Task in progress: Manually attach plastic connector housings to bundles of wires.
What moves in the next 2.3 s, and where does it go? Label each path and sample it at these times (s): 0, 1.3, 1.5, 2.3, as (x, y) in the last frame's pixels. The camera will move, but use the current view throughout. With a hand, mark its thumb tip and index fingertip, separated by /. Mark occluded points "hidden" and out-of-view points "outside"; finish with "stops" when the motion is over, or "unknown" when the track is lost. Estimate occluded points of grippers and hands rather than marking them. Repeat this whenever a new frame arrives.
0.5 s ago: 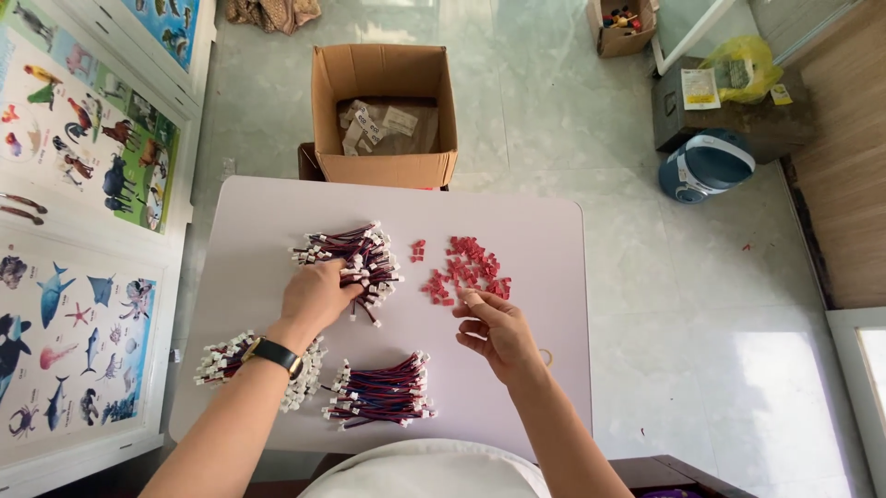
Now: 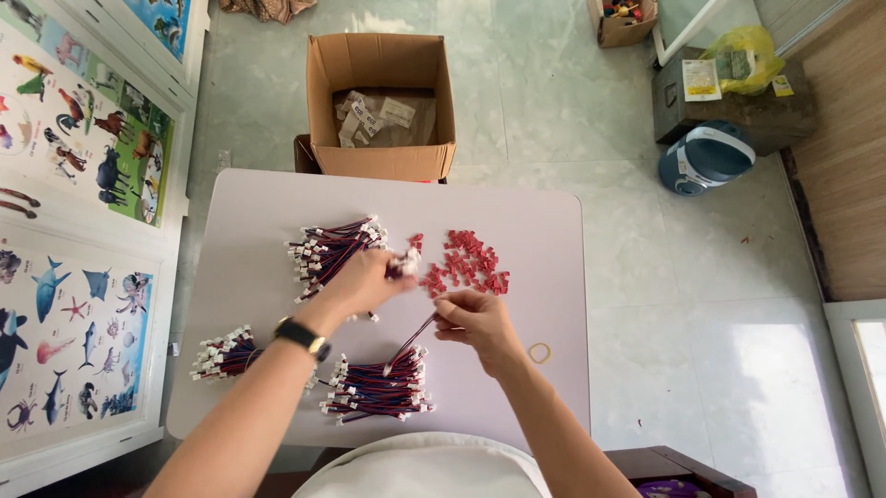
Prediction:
small bunch of wires with white connectors: (399, 266) (408, 291) (406, 295) (412, 297)
single red-blue wire with white connectors: (411, 340) (431, 301) stops
left hand: (411, 284)/(401, 280) (429, 308)/(417, 305) (431, 309)/(420, 309) (427, 301)/(433, 297)
right hand: (437, 305)/(436, 302) (440, 296)/(439, 294) (443, 296)/(439, 306) (449, 291)/(440, 301)

